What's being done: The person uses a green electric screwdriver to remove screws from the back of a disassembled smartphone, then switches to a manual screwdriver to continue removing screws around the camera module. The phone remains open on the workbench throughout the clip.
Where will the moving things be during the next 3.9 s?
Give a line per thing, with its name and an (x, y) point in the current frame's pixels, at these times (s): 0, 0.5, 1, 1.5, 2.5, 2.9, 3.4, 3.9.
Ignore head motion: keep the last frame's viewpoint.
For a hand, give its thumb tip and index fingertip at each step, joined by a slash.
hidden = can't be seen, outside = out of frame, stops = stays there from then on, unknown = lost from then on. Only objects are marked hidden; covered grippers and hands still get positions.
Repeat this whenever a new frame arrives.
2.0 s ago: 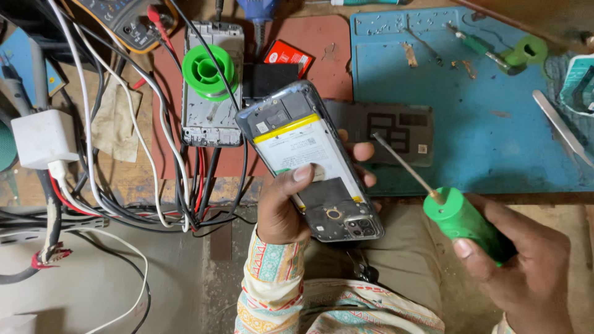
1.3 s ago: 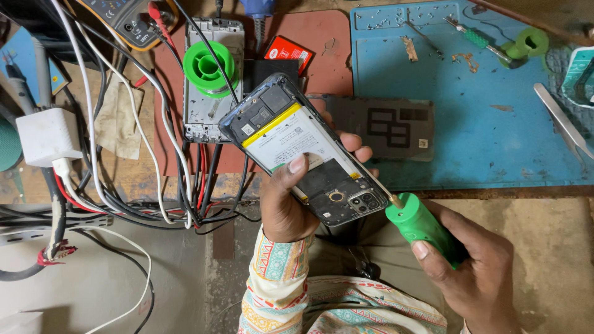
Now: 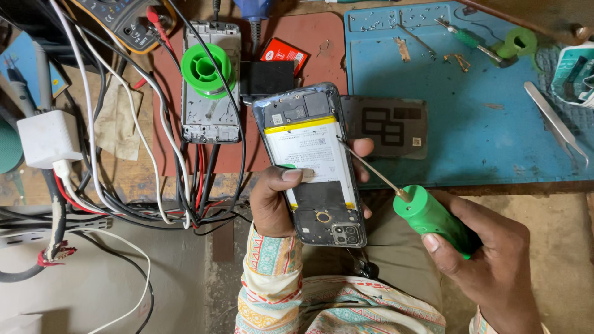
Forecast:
smartphone with back cover removed: (310, 165) (308, 167) (308, 169) (311, 171) (298, 185) (288, 189) stops
green electric screwdriver: (431, 219) (430, 216) (429, 214) (430, 209) (442, 203) (437, 198) stops
left hand: (291, 176)/(340, 125) (291, 180)/(341, 127) (292, 183)/(339, 130) (293, 186)/(347, 129) (243, 170)/(308, 99) (238, 179)/(300, 95) (237, 180)/(297, 96) (235, 181)/(296, 93)
right hand: (426, 234)/(428, 196) (426, 231)/(430, 194) (425, 228)/(430, 190) (426, 225)/(432, 189) (437, 219)/(440, 179) (429, 213)/(440, 173) (427, 210)/(442, 173) (430, 215)/(440, 177)

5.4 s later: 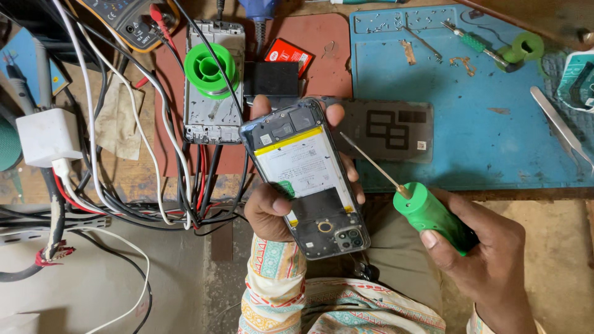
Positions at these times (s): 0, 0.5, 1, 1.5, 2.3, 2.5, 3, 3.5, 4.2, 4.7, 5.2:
smartphone with back cover removed: (305, 178) (307, 173) (307, 172) (309, 175) (307, 175) (307, 174) (304, 171) (309, 177) (309, 200) (302, 205) (296, 207)
green electric screwdriver: (430, 216) (404, 222) (399, 227) (396, 226) (394, 228) (396, 227) (402, 243) (397, 226) (443, 203) (454, 193) (453, 198)
left hand: (287, 209)/(268, 101) (306, 211)/(266, 104) (305, 208)/(267, 104) (302, 214)/(272, 102) (306, 213)/(270, 103) (305, 212)/(272, 107) (303, 207)/(263, 99) (302, 213)/(272, 104) (266, 168)/(329, 118) (263, 152)/(343, 122) (262, 150)/(349, 129)
right hand: (425, 231)/(428, 195) (401, 236)/(405, 203) (399, 241)/(400, 213) (396, 243)/(402, 238) (393, 241)/(399, 235) (399, 243)/(400, 231) (404, 260)/(405, 230) (398, 241)/(402, 235) (432, 218)/(451, 181) (446, 208)/(463, 169) (443, 214)/(458, 175)

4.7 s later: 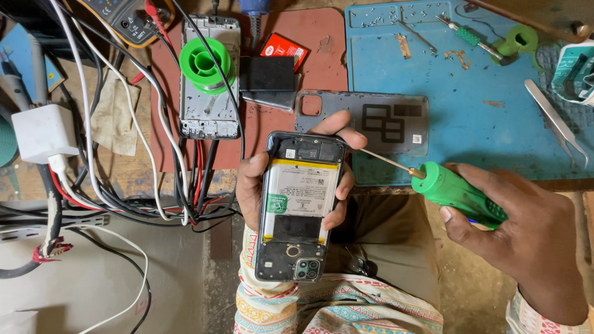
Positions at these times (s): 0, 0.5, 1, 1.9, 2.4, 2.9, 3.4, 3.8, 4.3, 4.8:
left hand: (259, 153)/(340, 122) (258, 151)/(345, 129) (257, 155)/(345, 129) (261, 152)/(346, 129) (255, 151)/(346, 133) (254, 151)/(344, 130) (271, 150)/(358, 136) (282, 148)/(370, 139) (267, 149)/(357, 136) (276, 150)/(364, 142)

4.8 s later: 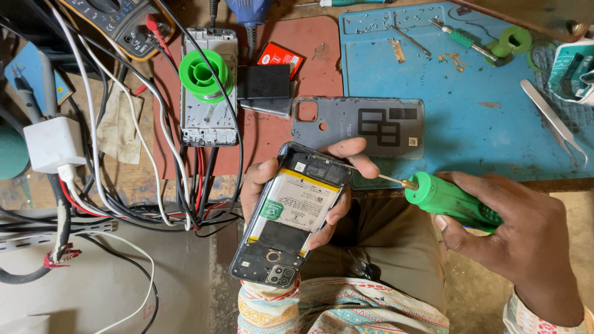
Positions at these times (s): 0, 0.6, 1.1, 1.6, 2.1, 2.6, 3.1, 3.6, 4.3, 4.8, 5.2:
smartphone with back cover removed: (291, 215) (294, 215) (297, 217) (293, 223) (312, 210) (293, 169) (244, 119) (239, 125) (240, 127) stops
green electric screwdriver: (446, 199) (448, 201) (449, 201) (458, 205) (438, 170) (429, 177) (411, 213) (408, 218) (409, 214) stops
left hand: (268, 157)/(355, 146) (280, 154)/(372, 150) (288, 157)/(377, 157) (292, 157)/(362, 119) (245, 144)/(355, 117) (234, 241)/(281, 95) (184, 153)/(254, 82) (181, 166)/(239, 78) (179, 168)/(242, 85) (179, 174)/(240, 91) (179, 173)/(238, 87)
right hand: (433, 218)/(452, 178) (434, 220)/(453, 178) (433, 217)/(450, 178) (453, 221)/(450, 180) (389, 193)/(406, 161) (383, 187)/(405, 160) (406, 234)/(412, 191) (400, 235)/(413, 195) (400, 230)/(410, 191) (399, 230)/(408, 195) (400, 226)/(411, 191)

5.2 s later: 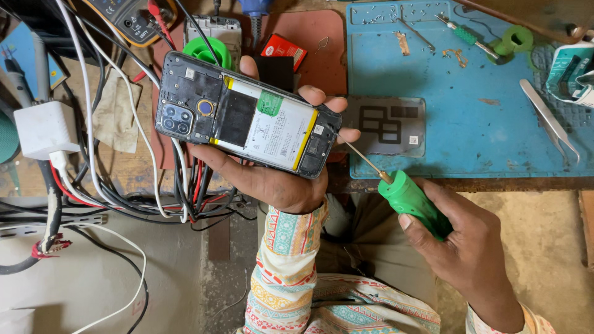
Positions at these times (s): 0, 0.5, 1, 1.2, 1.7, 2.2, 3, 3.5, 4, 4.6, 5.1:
smartphone with back cover removed: (249, 115) (250, 113) (252, 115) (252, 117) (247, 129) (250, 128) (330, 98) (334, 104) stops
green electric screwdriver: (411, 203) (414, 202) (413, 201) (413, 201) (409, 199) (411, 198) (438, 208) (419, 220) (344, 269) (350, 275) (453, 207)
left hand: (187, 154)/(251, 69) (190, 152)/(259, 72) (193, 156)/(259, 70) (200, 154)/(257, 71) (262, 140)/(247, 80) (258, 139)/(246, 79) (350, 107)/(289, 65) (359, 127)/(358, 110) (266, 188)/(297, 191) (34, 257)/(114, 249) (288, 151)/(263, 144)
right hand: (402, 215)/(413, 182) (403, 214)/(415, 182) (403, 213)/(415, 183) (403, 212)/(415, 183) (400, 211)/(410, 184) (403, 210)/(411, 182) (436, 221)/(429, 194) (416, 236)/(409, 204) (350, 296)/(341, 248) (355, 295)/(355, 259) (443, 219)/(440, 187)

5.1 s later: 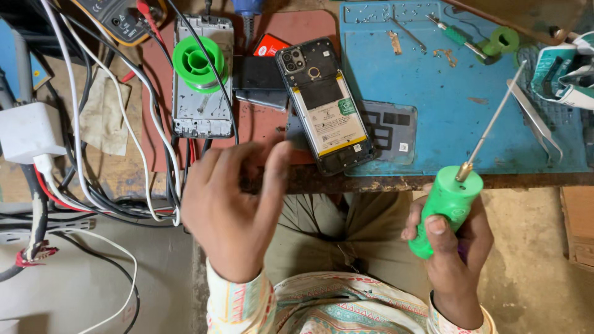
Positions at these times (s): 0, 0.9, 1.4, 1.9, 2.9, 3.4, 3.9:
smartphone with back cover removed: (326, 107) (262, 91) (258, 96) (262, 98) (228, 119) (241, 107) (236, 124)
green electric screwdriver: (447, 206) (410, 220) (416, 219) (423, 171) (407, 189) (405, 198) (396, 220)
left hand: (285, 151)/(259, 144) (262, 119)/(295, 80) (213, 130)/(274, 88) (229, 129)/(292, 91) (190, 164)/(216, 95) (196, 139)/(239, 80) (160, 138)/(240, 68)
right hand: (437, 218)/(434, 187) (404, 235)/(414, 201) (408, 232)/(423, 201) (362, 190)/(397, 171) (405, 211)/(414, 174) (395, 215)/(409, 175) (391, 237)/(395, 190)

